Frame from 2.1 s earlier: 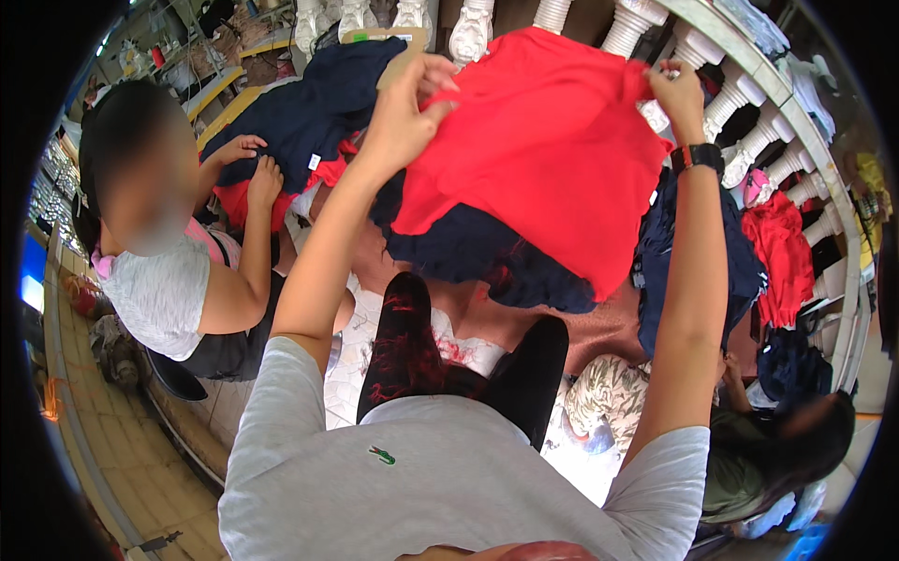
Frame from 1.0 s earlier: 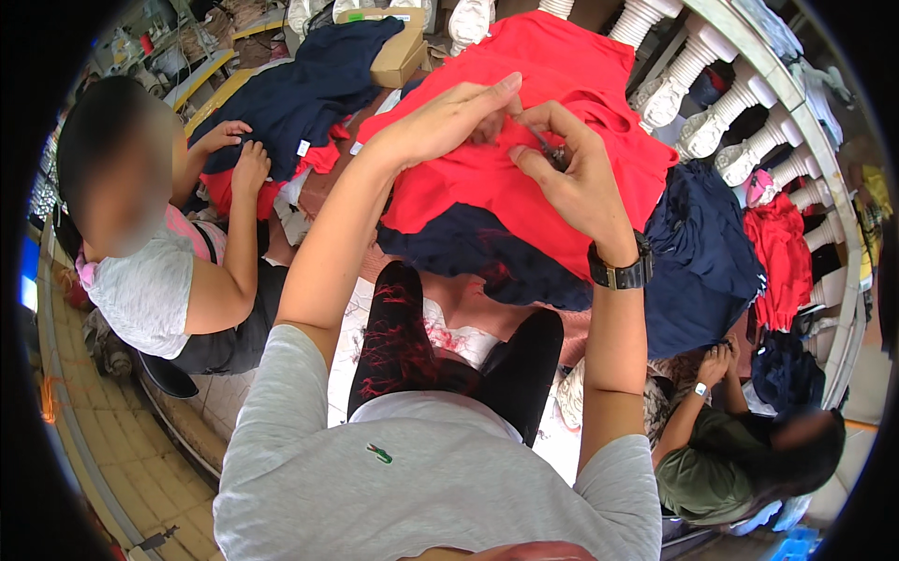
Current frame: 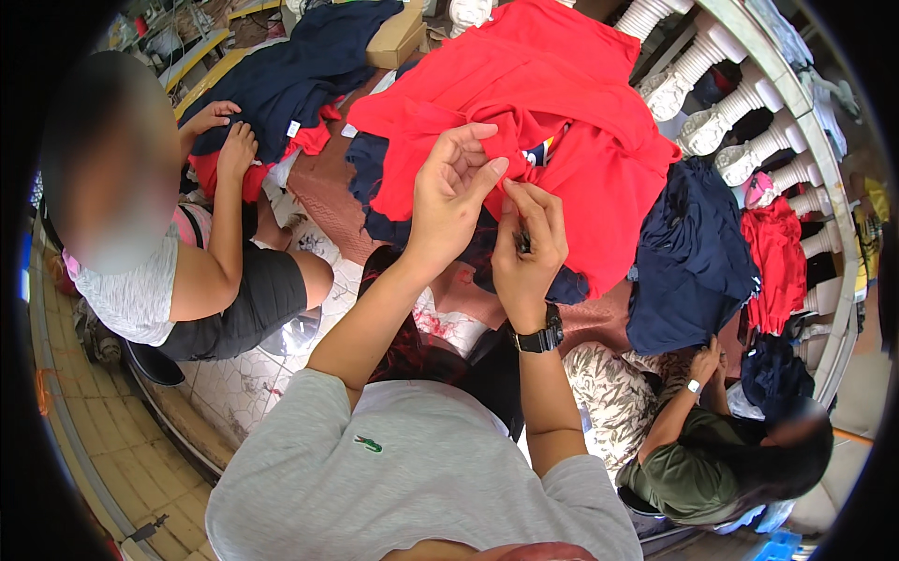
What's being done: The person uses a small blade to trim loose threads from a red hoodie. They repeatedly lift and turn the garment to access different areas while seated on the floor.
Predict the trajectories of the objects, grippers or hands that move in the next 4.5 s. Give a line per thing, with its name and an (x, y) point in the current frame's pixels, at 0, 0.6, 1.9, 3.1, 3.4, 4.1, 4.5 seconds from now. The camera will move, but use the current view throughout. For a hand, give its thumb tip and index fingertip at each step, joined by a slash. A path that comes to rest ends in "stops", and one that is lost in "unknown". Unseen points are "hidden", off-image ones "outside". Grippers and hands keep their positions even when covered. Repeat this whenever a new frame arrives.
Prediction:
red hoodie: (527, 126) (528, 131) (526, 130) (522, 136) (519, 135) (512, 137) (508, 134)
small thread snips: (521, 236) (537, 205) (539, 208) (540, 222) (530, 220) (514, 226) (520, 223)
left hand: (506, 166)/(495, 129) (497, 169)/(490, 162) (501, 184)/(495, 151) (476, 169)/(475, 167) (478, 167)/(485, 175) (448, 215)/(449, 214) (478, 190)/(472, 183)
right hand: (514, 219)/(511, 179) (515, 197)/(537, 172) (510, 189)/(517, 171) (506, 201)/(513, 178) (503, 203)/(507, 181) (529, 203)/(499, 236) (535, 196)/(502, 228)

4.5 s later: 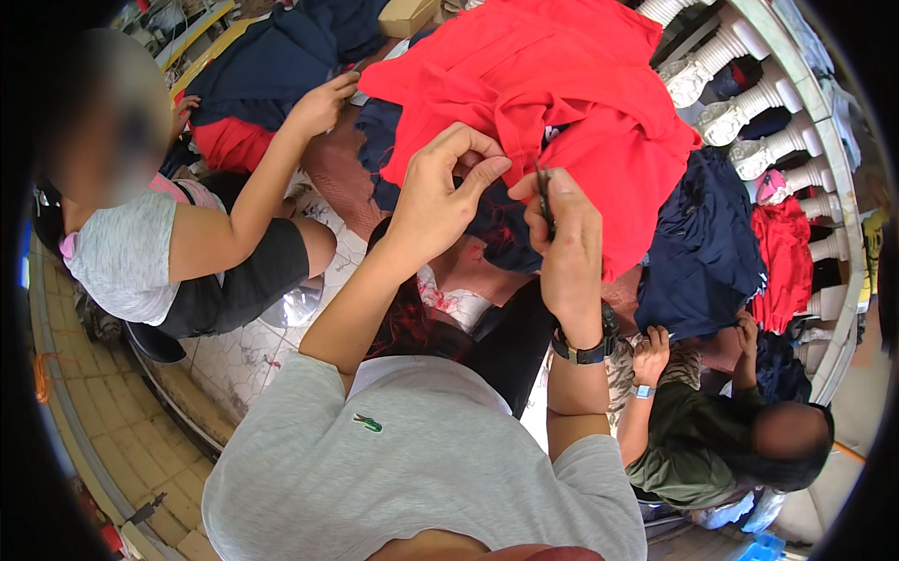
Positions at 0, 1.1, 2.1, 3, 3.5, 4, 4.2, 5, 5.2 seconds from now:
red hoodie: (537, 107) (539, 111) (565, 135) (578, 113) (577, 118) (579, 117) (577, 117) (576, 120) (579, 126)
small thread snips: (544, 201) (561, 230) hidden (623, 169) (614, 190) (603, 202) (609, 199) (624, 230) (561, 239)
left hand: (499, 164)/(493, 155) (484, 179)/(481, 158) (489, 137)/(497, 89) (553, 107)/(552, 89) (557, 146)/(552, 134) (565, 151)/(568, 140) (561, 148)/(557, 144) (555, 152)/(548, 152) (542, 161)/(538, 161)
right hand: (562, 173)/(524, 204) (548, 211)/(559, 198) (470, 258)/(473, 249) (604, 147)/(588, 143) (606, 170)/(588, 165) (575, 172)/(572, 157) (582, 173)/(574, 160) (607, 192)/(599, 186) (573, 220)/(549, 222)

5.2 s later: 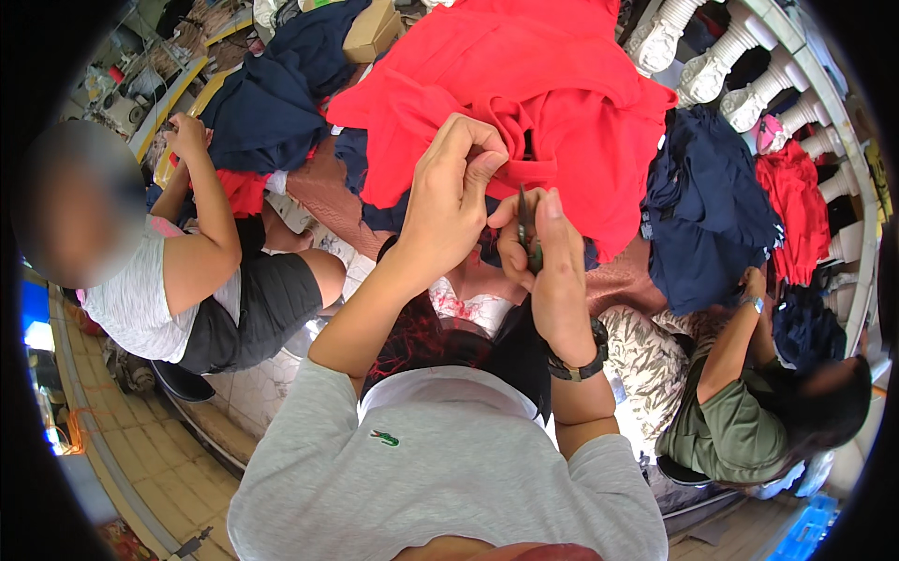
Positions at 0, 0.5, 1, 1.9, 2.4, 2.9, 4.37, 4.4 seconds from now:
small thread snips: (527, 224) (540, 206) (550, 251) (575, 235) (574, 200) (582, 201) (543, 212) (543, 212)
left hand: (496, 151)/(492, 152) (479, 171)/(493, 158) (497, 167)/(500, 170) (489, 184)/(492, 187) (520, 180)/(506, 158) (516, 169)/(513, 166) (523, 173)/(520, 179) (524, 174)/(521, 181)
right hand: (533, 202)/(512, 209) (536, 193)/(529, 168) (516, 216)/(526, 213) (539, 216)/(537, 210) (538, 178)/(530, 167) (551, 179)/(540, 169) (550, 176)/(528, 212) (550, 176)/(528, 212)

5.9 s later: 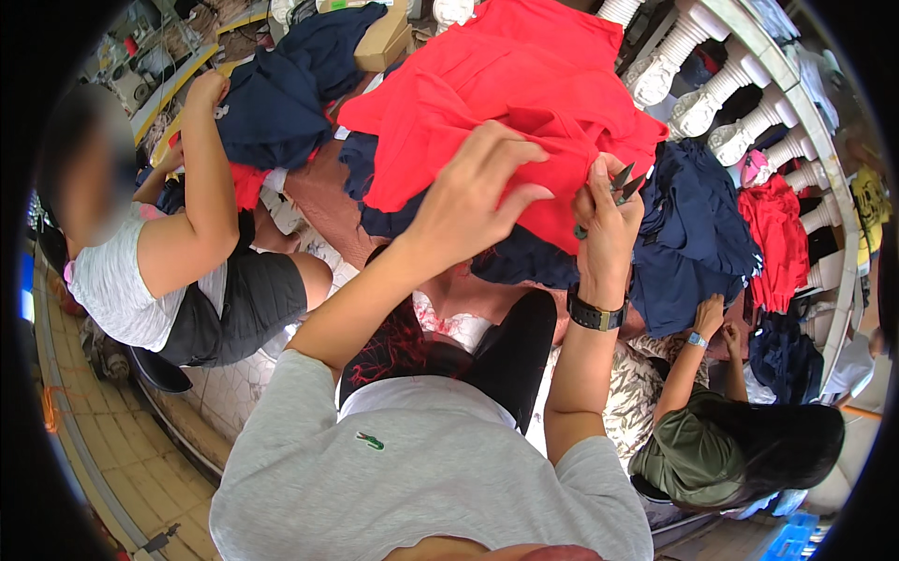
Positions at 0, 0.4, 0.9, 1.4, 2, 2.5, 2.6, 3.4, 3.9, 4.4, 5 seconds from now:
red hoodie: (508, 129) (511, 137) (513, 141) (511, 128) (525, 130) (529, 149) (534, 147) (538, 136) (523, 128) (517, 134) (517, 136)
small thread snips: (620, 189) (645, 199) (619, 169) (573, 207) (584, 278) (602, 284) (610, 281) (618, 222) (666, 158) (621, 171) (553, 193)
left hand: (537, 171)/(534, 152) (484, 293)/(488, 293) (560, 103)/(542, 110) (455, 115)/(452, 107) outside (591, 117)/(598, 106) (588, 78)/(593, 69) (599, 130)/(597, 106) (511, 124)/(544, 59) (517, 133)/(526, 102) (511, 143)/(517, 129)
right hand: (600, 160)/(592, 159) (626, 169)/(615, 164) (576, 144)/(582, 132) (564, 181)/(574, 192) (551, 247)/(560, 246) (575, 261)/(589, 251) (581, 264)/(592, 252) (592, 199)/(609, 190) (641, 135)/(644, 130) (548, 148)/(556, 149) (515, 178)/(519, 178)

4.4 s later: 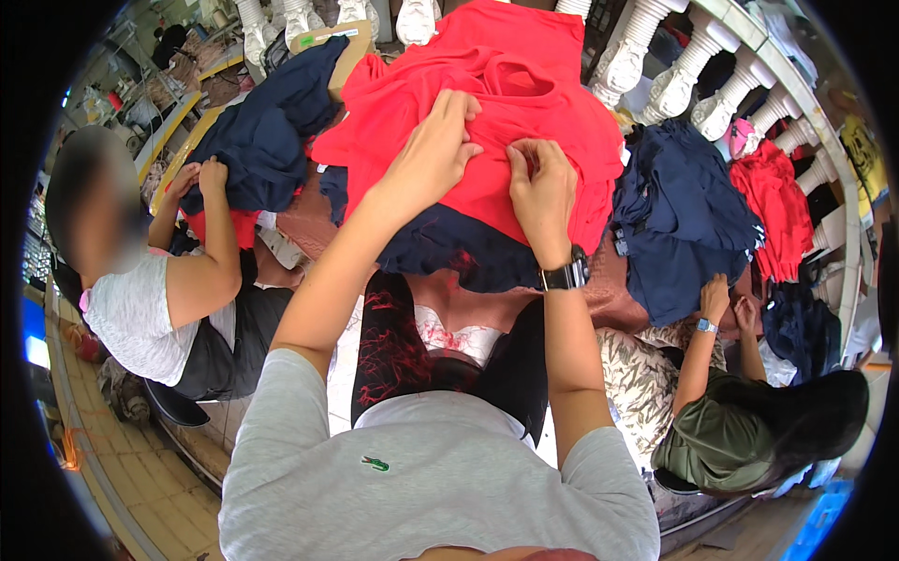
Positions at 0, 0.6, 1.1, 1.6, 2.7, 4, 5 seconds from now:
small thread snips: (587, 162) (518, 196) (486, 188) (524, 170) (535, 189) (494, 197) (543, 176)
left hand: (477, 143)/(480, 111) (473, 153)/(475, 139) (465, 154)/(462, 151) (460, 172)/(462, 153) (481, 166)/(481, 174) (457, 165)/(469, 164) (449, 165)/(445, 140)
right hand: (511, 152)/(520, 151) (477, 187)/(482, 186) (494, 157)/(469, 195) (500, 157)/(500, 147) (502, 174)/(501, 158) (495, 168)/(478, 203) (504, 162)/(517, 149)

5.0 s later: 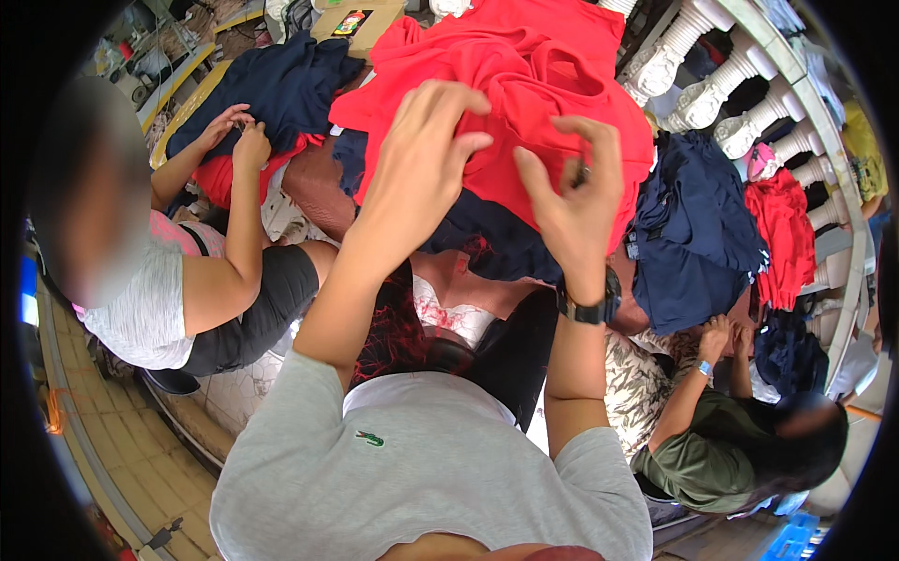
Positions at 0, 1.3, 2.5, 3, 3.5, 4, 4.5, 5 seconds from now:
small thread snips: (580, 171) (557, 193) (519, 217) (519, 213) (521, 210) (597, 170) (604, 127) (614, 216)
left hand: (482, 145)/(482, 117) (507, 163)/(506, 154) (509, 178)/(504, 183) (511, 175)/(506, 181) (509, 180)/(506, 186) (518, 182)/(501, 160) (514, 130)/(515, 111) (512, 189)/(524, 184)
right hand: (541, 150)/(556, 139) (526, 176)/(533, 160) (528, 177)/(504, 211) (525, 167)/(509, 209) (530, 165)/(507, 208) (571, 165)/(559, 123) (569, 134)/(562, 107) (583, 184)/(580, 203)

